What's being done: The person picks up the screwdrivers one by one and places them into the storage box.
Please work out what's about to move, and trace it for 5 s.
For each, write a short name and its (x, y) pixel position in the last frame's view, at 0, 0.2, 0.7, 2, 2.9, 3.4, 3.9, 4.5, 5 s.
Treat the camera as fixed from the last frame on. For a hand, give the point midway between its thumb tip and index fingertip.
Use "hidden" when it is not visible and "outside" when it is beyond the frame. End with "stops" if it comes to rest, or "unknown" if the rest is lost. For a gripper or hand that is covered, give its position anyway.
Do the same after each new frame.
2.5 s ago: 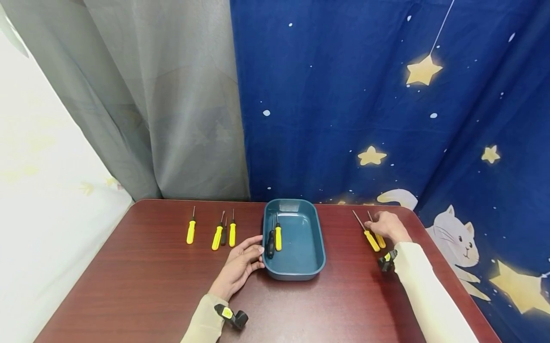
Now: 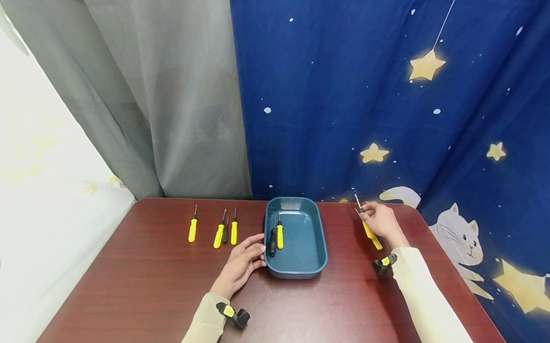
short yellow-handled screwdriver with black collar: (363, 219) (361, 219) (353, 218) (333, 214) (319, 213) (312, 213) (306, 217) (300, 218) (295, 220)
right hand: (358, 214) (355, 214) (347, 212) (328, 207) (314, 205) (307, 208) (300, 211) (293, 213) (288, 216)

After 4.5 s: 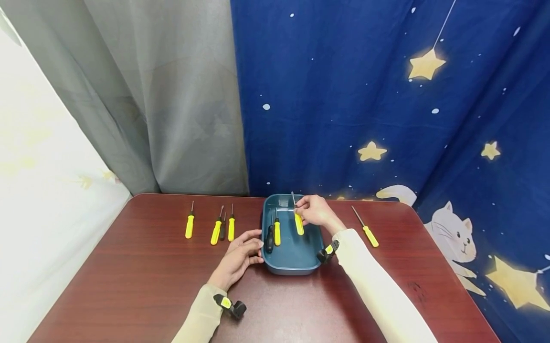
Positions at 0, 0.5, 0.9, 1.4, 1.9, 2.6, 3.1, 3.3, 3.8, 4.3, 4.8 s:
short yellow-handled screwdriver with black collar: (297, 215) (293, 218) (290, 220) (288, 224) (285, 226) stops
right hand: (290, 210) (285, 214) (283, 218) (282, 222) (279, 224) (278, 224) (279, 224) (278, 224) (278, 220) (279, 220) (285, 215)

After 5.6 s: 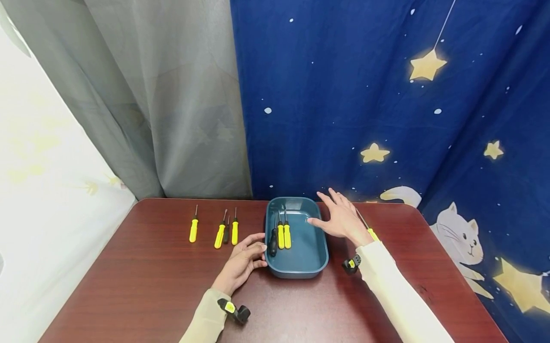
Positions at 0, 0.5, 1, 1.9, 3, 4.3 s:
right hand: (309, 207) (323, 204) (335, 204) (357, 216) (366, 233) (360, 227)

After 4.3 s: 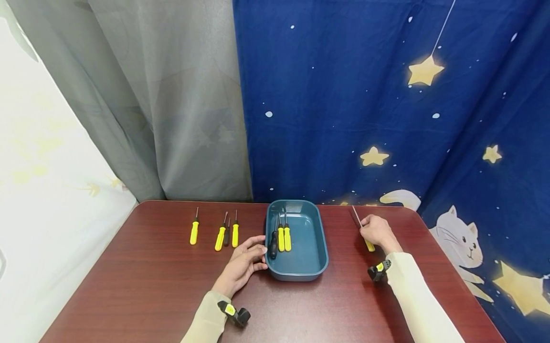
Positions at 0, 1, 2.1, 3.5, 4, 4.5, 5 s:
long yellow-handled screwdriver with silver shaft: (364, 232) (349, 225) (334, 220) (315, 223) (307, 226) (304, 229) (301, 233)
right hand: (360, 230) (344, 223) (330, 216) (309, 220) (302, 224) (298, 230) (295, 233)

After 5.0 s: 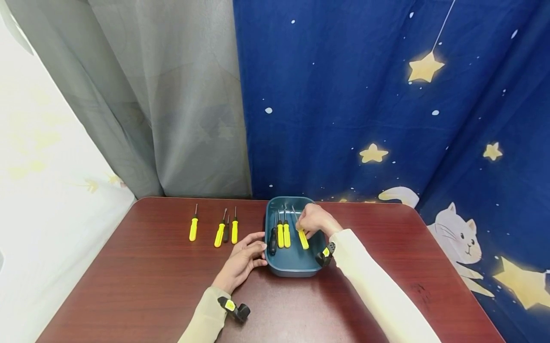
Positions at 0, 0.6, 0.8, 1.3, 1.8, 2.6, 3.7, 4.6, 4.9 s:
right hand: (294, 230) (293, 232) (292, 233) (289, 235) (288, 237) (286, 236) (282, 219) (309, 202) (317, 202)

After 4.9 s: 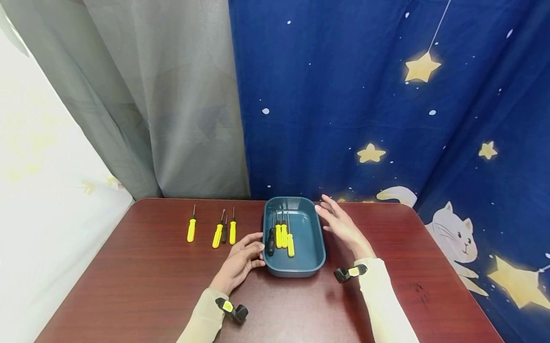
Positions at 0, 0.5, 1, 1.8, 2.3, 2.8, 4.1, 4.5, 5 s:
left hand: (258, 240) (258, 241) (258, 240) (258, 241) (253, 232) (238, 222) (193, 214) (188, 219) (187, 223)
right hand: (314, 202) (320, 210) (316, 224) (315, 228) stops

